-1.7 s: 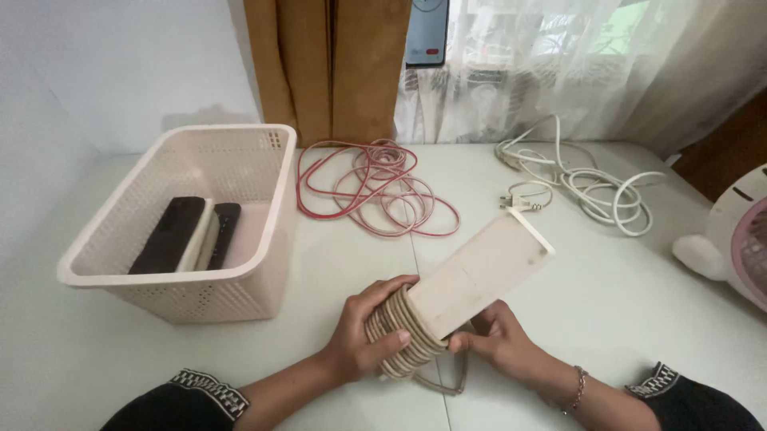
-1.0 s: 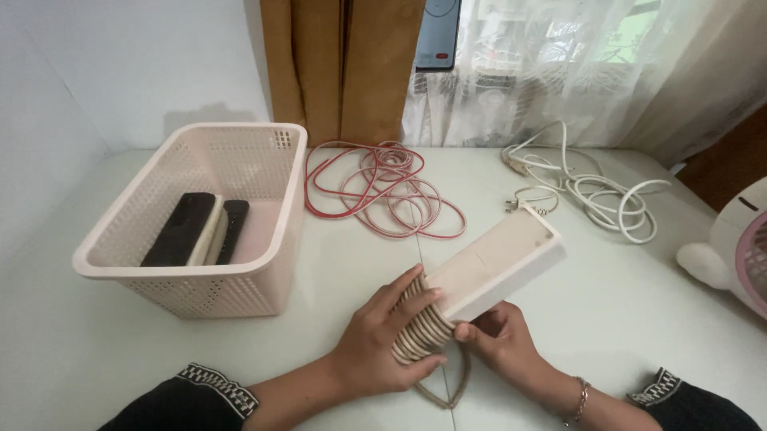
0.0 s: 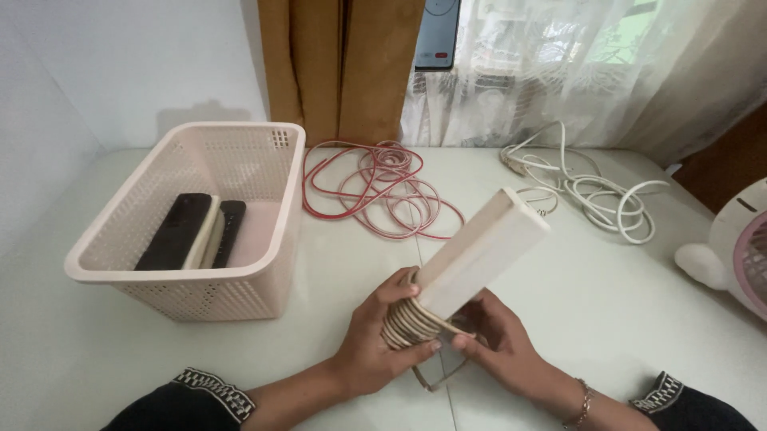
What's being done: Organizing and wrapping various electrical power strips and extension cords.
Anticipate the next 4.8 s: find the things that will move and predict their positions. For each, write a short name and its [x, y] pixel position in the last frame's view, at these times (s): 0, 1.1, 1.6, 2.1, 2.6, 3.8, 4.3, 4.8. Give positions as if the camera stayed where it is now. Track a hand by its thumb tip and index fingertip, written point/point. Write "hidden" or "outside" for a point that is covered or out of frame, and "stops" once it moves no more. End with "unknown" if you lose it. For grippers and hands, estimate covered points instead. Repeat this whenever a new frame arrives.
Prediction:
white power strip with beige cord: [458, 278] [447, 274] [465, 297] [453, 284] stops
left hand: [435, 347]/[415, 290] [407, 330]/[411, 280] [415, 355]/[423, 297] [414, 325]/[396, 266] [415, 318]/[420, 282] stops
right hand: [455, 338]/[448, 300] [463, 311]/[459, 279] [468, 344]/[452, 322] [467, 320]/[447, 306] [469, 317]/[447, 302] [467, 314]/[447, 304] [466, 314]/[447, 309] [466, 316]/[450, 309]

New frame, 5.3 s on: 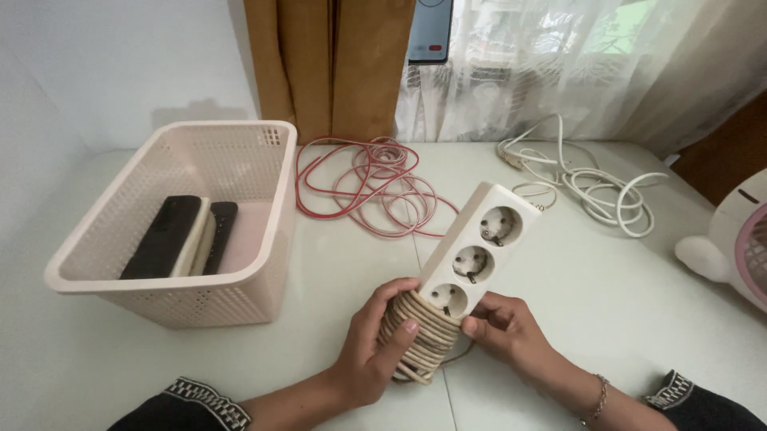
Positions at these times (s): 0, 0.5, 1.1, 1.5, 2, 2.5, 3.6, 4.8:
white power strip with beige cord: [457, 283] [458, 277] [455, 279] [440, 269] [450, 288] [470, 309] [448, 275] [450, 291]
left hand: [414, 322]/[416, 285] [431, 349]/[421, 292] [451, 368]/[426, 300] [435, 352]/[407, 296] [434, 381]/[412, 312] [430, 404]/[417, 324] [439, 355]/[408, 304] [423, 360]/[403, 286]
right hand: [464, 318]/[449, 313] [469, 315]/[457, 315] [460, 325]/[448, 306] [473, 321]/[465, 273] [472, 342]/[453, 300] [480, 367]/[450, 313] [441, 351]/[469, 281] [478, 328]/[462, 295]

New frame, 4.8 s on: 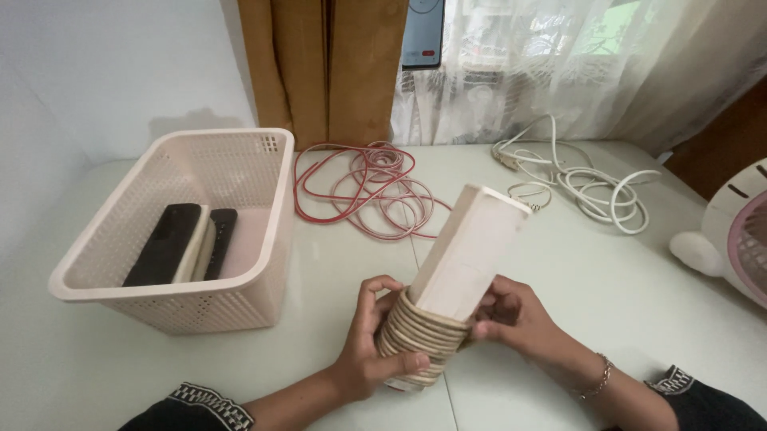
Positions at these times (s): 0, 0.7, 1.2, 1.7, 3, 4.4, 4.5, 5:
white power strip with beige cord: [448, 291] [450, 294] [454, 294] [463, 285] [419, 266] [432, 271] [431, 272] [438, 274]
left hand: [423, 359]/[401, 287] [422, 353]/[409, 288] [424, 350]/[410, 284] [445, 369]/[440, 298] [424, 331]/[392, 276] [407, 325]/[399, 269] [402, 318]/[402, 268] [389, 312]/[414, 270]
right hand: [476, 327]/[460, 295] [469, 325]/[459, 278] [469, 327]/[465, 277] [464, 320]/[472, 269] [472, 311]/[473, 299] [473, 311]/[466, 291] [467, 316]/[460, 295] [465, 319]/[460, 307]

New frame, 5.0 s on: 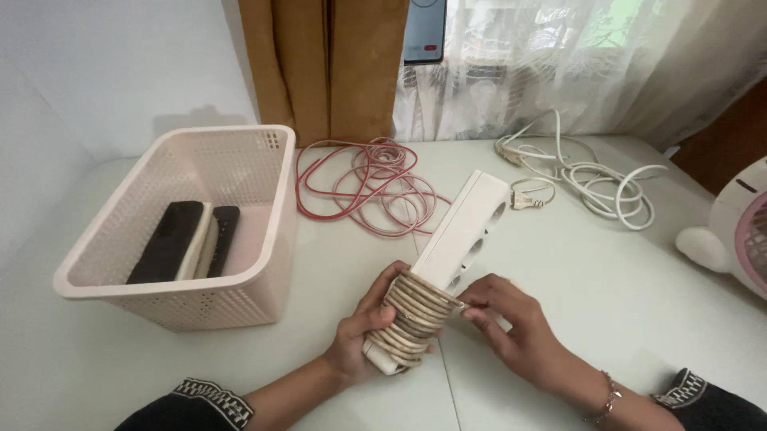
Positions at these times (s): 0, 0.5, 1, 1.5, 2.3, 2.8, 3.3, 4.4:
white power strip with beige cord: [437, 271] [441, 273] [452, 284] [463, 305] [454, 293] [445, 291] [442, 289] [461, 298]
left hand: [388, 310]/[414, 267] [388, 311]/[414, 268] [403, 325]/[429, 266] [404, 340]/[448, 293] [400, 316]/[444, 291] [389, 281]/[445, 302] [384, 280]/[442, 299] [400, 317]/[452, 306]
right hand: [465, 316]/[459, 304] [479, 302]/[466, 293] [528, 283]/[522, 244] [569, 261]/[588, 252] [597, 273]/[619, 270] [523, 315]/[538, 284] [604, 283]/[575, 266] [705, 235]/[683, 245]

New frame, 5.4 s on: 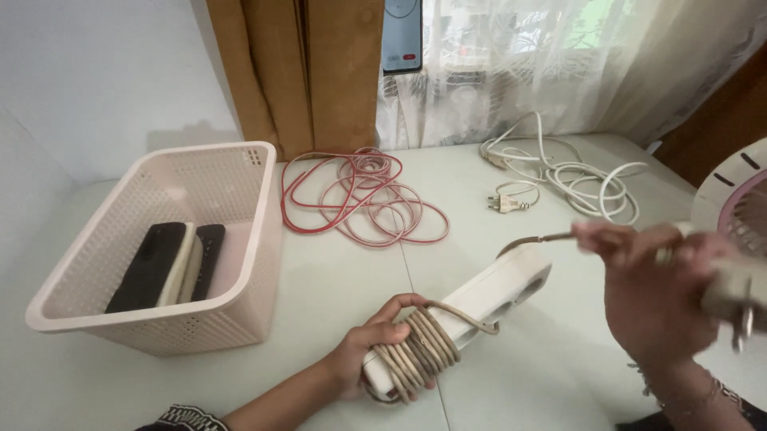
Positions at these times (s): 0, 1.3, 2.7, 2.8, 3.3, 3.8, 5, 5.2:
white power strip with beige cord: [455, 317] [440, 342] [393, 315] [388, 311] [357, 284] [374, 294] [394, 360] [390, 361]
left hand: [405, 332]/[430, 308] [382, 309]/[442, 344] [426, 349]/[407, 309] [417, 339]/[400, 305] [368, 299]/[359, 275] [353, 297]/[376, 274] [417, 410]/[421, 373] [414, 397]/[413, 344]
right hand: [715, 271]/[670, 264] [497, 364]/[523, 329] [446, 365]/[482, 351] [454, 368]/[473, 352] [502, 356]/[507, 372] [485, 334]/[482, 368] [530, 391]/[500, 360] [535, 373]/[497, 360]

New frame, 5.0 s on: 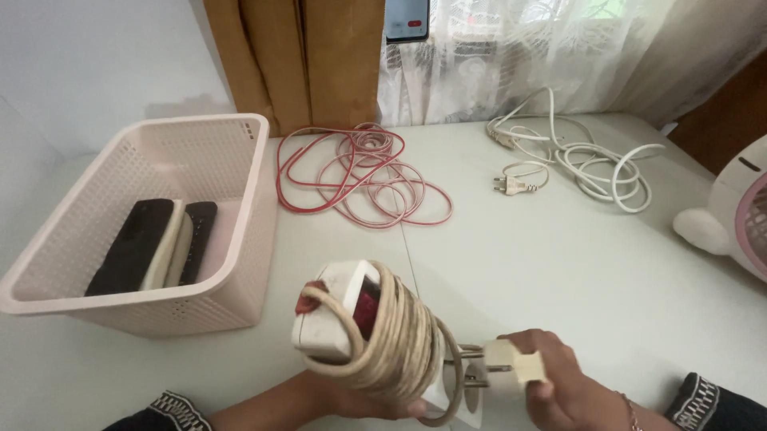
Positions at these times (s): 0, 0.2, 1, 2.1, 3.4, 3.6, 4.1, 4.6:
white power strip with beige cord: [393, 347] [389, 347] [379, 327] [375, 296] [422, 299] [421, 303] [429, 287] [420, 293]
left hand: [416, 400]/[421, 361] [413, 387]/[414, 330] [335, 373]/[351, 288] [372, 307]/[363, 292] [365, 238]/[395, 227] [380, 240]/[396, 234] [403, 295]/[413, 246] [410, 281]/[411, 257]
right hand: [535, 384]/[504, 349] [541, 365]/[501, 349] [492, 410]/[445, 346] [464, 407]/[471, 365] [467, 311]/[456, 309] [455, 318]/[464, 320] [474, 307]/[470, 315] [460, 323]/[460, 307]

